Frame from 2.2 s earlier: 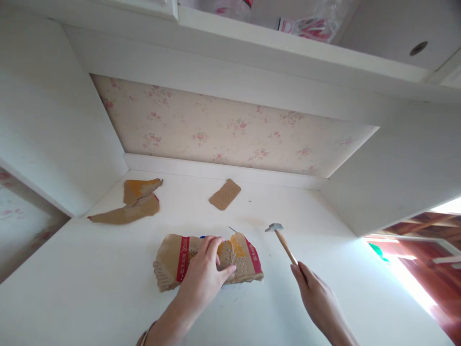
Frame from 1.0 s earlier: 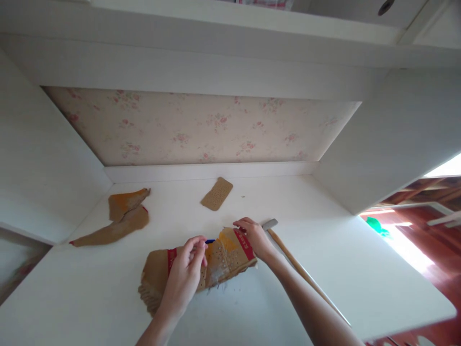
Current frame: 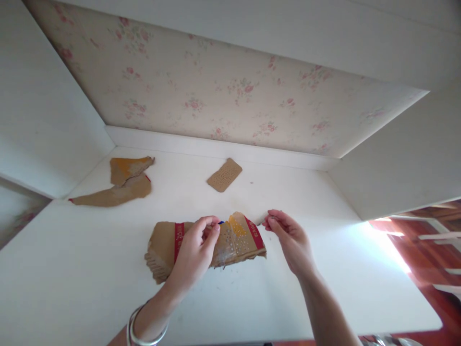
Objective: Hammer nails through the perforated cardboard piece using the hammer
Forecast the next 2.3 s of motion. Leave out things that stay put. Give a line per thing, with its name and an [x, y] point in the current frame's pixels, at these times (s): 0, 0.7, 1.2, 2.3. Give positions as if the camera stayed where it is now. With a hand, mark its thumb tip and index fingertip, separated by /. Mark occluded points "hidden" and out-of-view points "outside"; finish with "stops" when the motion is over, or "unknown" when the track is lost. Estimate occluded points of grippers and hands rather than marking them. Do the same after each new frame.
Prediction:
hammer with wooden handle: [291, 249] [291, 249] [291, 249] [285, 241]
thin metal nail: [262, 222] [225, 234] [225, 233] [229, 237]
left hand: [218, 226]/[219, 222] [219, 227]/[221, 224] [221, 230]/[226, 230] [228, 238]/[230, 236]
right hand: [269, 218]/[266, 212] [233, 237]/[227, 240] [230, 239]/[223, 243] [285, 252]/[286, 244]

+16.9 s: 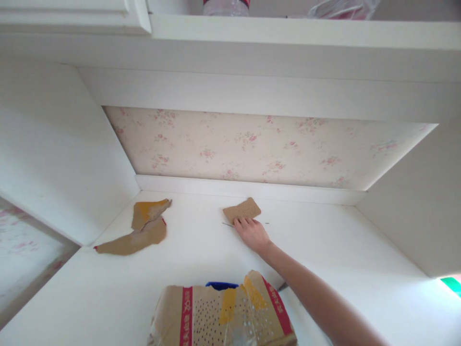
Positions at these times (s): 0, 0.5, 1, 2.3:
hammer with wooden handle: [284, 286] hidden hidden [328, 330]
thin metal nail: [228, 225] [226, 222] [247, 271] [245, 323]
right hand: [238, 228]/[234, 223] [226, 224]/[227, 216] [248, 273]/[249, 270] outside

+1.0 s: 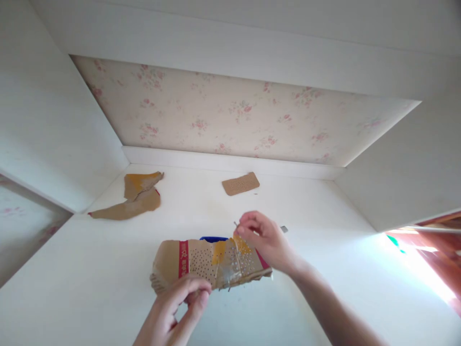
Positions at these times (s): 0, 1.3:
thin metal nail: [236, 225] [233, 262]
left hand: [208, 296]/[212, 293] [233, 265]/[234, 261]
right hand: [238, 227]/[238, 225] [312, 283]/[312, 285]

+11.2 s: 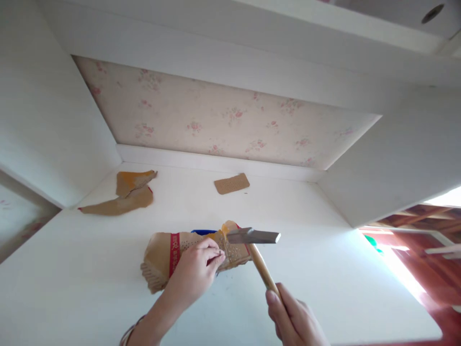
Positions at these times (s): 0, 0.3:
hammer with wooden handle: [264, 273] [274, 268]
left hand: [223, 254]/[226, 265] [223, 249]/[219, 272]

